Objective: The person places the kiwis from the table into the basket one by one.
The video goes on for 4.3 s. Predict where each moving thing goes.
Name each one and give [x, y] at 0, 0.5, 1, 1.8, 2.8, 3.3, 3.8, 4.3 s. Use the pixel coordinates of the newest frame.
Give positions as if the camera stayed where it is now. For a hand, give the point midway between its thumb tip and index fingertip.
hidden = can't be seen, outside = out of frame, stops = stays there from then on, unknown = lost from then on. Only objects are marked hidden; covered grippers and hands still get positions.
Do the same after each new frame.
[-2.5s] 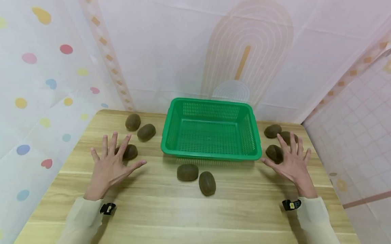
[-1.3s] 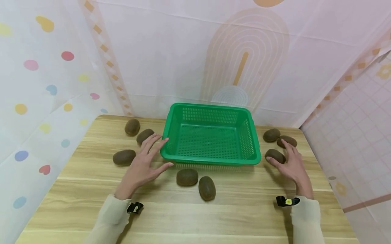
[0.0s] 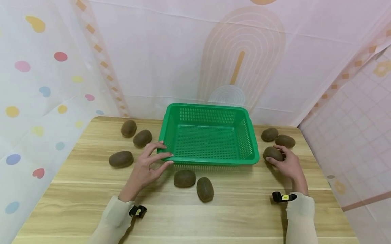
brown kiwi: [273, 155] [275, 150] [276, 146] [273, 141] [258, 137] [250, 136] [242, 136] [198, 147]
right hand: [261, 150] [263, 147] [263, 143] [260, 139] [245, 135] [237, 135] [230, 135] [231, 135]

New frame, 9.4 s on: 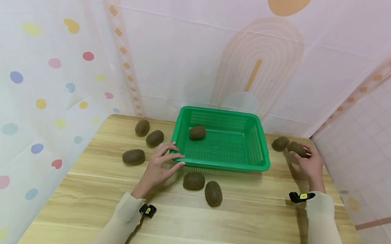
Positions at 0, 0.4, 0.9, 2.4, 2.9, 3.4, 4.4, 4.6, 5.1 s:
brown kiwi: [297, 149] [294, 146] [288, 140] [263, 137] [244, 159] stops
right hand: [286, 146] [283, 143] [278, 138] [252, 136] [246, 138] [248, 137] [266, 131] [269, 131] [272, 133]

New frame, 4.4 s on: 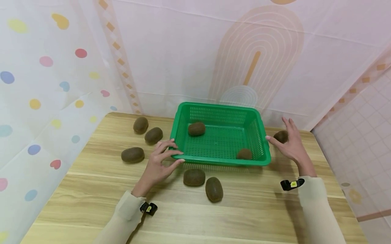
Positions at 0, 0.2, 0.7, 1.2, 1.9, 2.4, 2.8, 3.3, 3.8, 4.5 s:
brown kiwi: [281, 137] [281, 137] [281, 137] [281, 137] [281, 137] [281, 137] [280, 134] [278, 131] [276, 127] [269, 124]
right hand: [266, 126] [269, 126] [273, 127] [271, 130] [271, 133] [271, 133] [270, 130] [268, 128] [266, 124] [258, 122]

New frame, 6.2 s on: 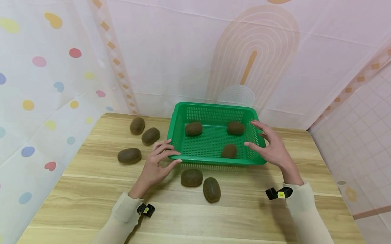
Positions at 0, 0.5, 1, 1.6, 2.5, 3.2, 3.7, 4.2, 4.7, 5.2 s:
brown kiwi: [211, 189] [211, 189] [211, 189] [211, 189] [211, 189] [211, 190] [211, 190] [212, 184] [218, 171] [227, 154]
right hand: [239, 132] [232, 141] [225, 153] [212, 176] [202, 187] [200, 189] [200, 188] [202, 182] [207, 169] [216, 153]

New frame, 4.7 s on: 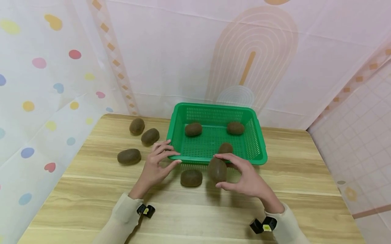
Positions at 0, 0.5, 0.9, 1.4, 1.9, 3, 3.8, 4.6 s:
brown kiwi: [218, 171] [227, 154] [235, 146] [244, 140] [239, 152] stops
right hand: [206, 169] [216, 153] [224, 145] [233, 139] [236, 139] [253, 133] [252, 140] [252, 140]

